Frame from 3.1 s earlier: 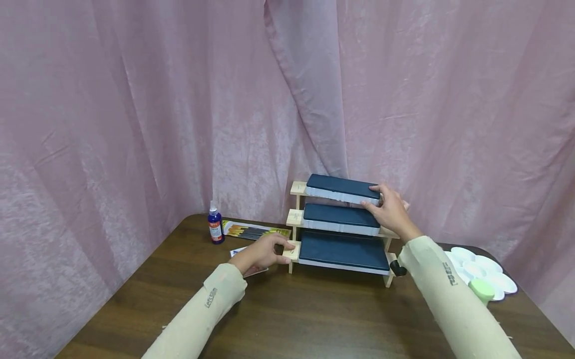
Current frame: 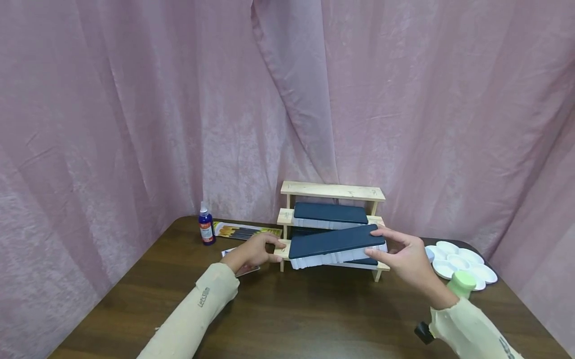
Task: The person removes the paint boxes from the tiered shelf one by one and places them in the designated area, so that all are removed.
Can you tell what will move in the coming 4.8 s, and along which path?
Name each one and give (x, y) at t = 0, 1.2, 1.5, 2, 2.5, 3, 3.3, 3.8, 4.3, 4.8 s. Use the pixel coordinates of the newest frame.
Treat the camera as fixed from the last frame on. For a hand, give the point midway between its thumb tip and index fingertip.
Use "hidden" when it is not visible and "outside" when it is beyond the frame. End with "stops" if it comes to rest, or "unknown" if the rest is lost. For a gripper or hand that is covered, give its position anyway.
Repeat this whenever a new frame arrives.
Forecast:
white paint box with dark blue lid: (338, 244) (325, 275) (323, 277) (319, 278) (316, 283) (314, 284) stops
right hand: (366, 241) (348, 266) (344, 268) (341, 272) (338, 281) (338, 283) (337, 285) (336, 288) stops

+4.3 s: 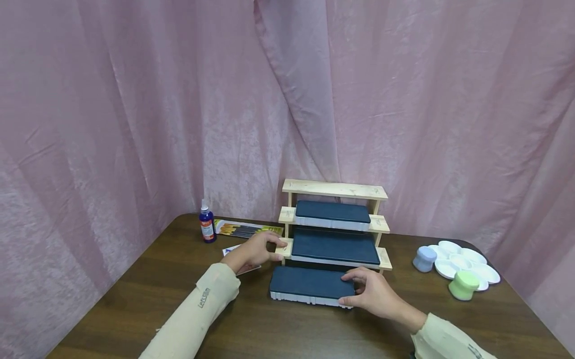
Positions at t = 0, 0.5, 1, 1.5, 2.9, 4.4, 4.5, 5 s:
right hand: (337, 289) (336, 289) (336, 288) (335, 288) (351, 278) (362, 229) (362, 226) (356, 221)

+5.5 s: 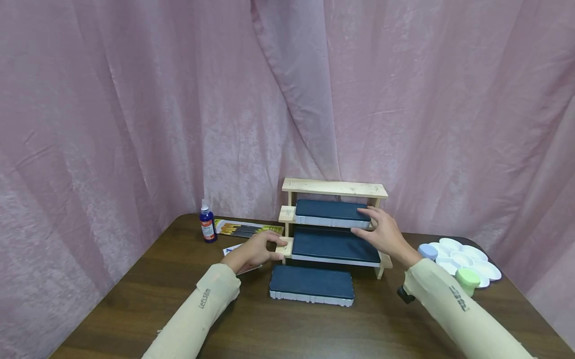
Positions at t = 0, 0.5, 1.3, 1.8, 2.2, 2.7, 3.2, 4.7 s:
white paint box with dark blue lid: (333, 212) (333, 213) (334, 215) (335, 216) (339, 220) (347, 227) (357, 234) (394, 267)
right hand: (352, 219) (352, 220) (353, 222) (355, 224) (360, 226) (370, 232) (381, 238) (421, 270)

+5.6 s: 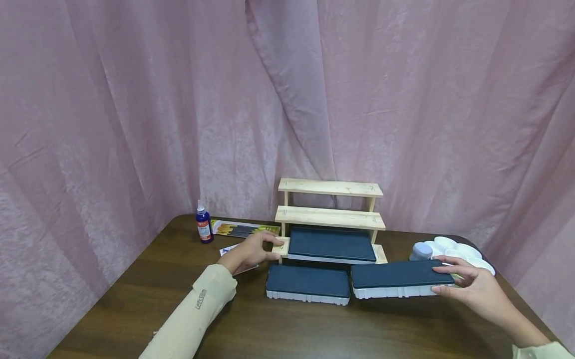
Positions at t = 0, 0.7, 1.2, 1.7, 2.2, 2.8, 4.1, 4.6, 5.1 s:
white paint box with dark blue lid: (402, 277) (401, 282) (401, 288) (400, 289) (397, 291) (394, 292) (388, 292) stops
right hand: (428, 278) (426, 283) (424, 290) (423, 289) (421, 291) (418, 292) (393, 267) (376, 260) (364, 259)

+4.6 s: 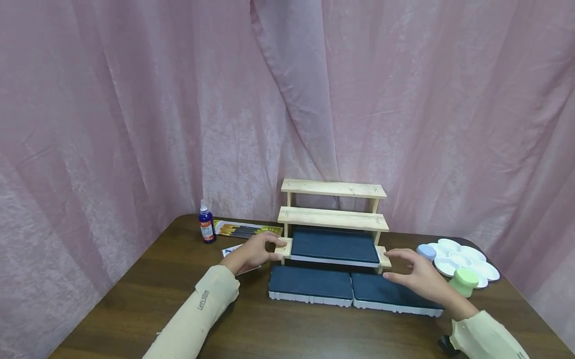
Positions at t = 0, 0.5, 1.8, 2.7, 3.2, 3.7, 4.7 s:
wide paint box with dark blue lid: (334, 246) (334, 246) (334, 247) (335, 248) (335, 249) (338, 250) (337, 272)
right hand: (379, 261) (367, 260) (363, 262) (362, 261) (361, 260) (364, 262) (371, 285)

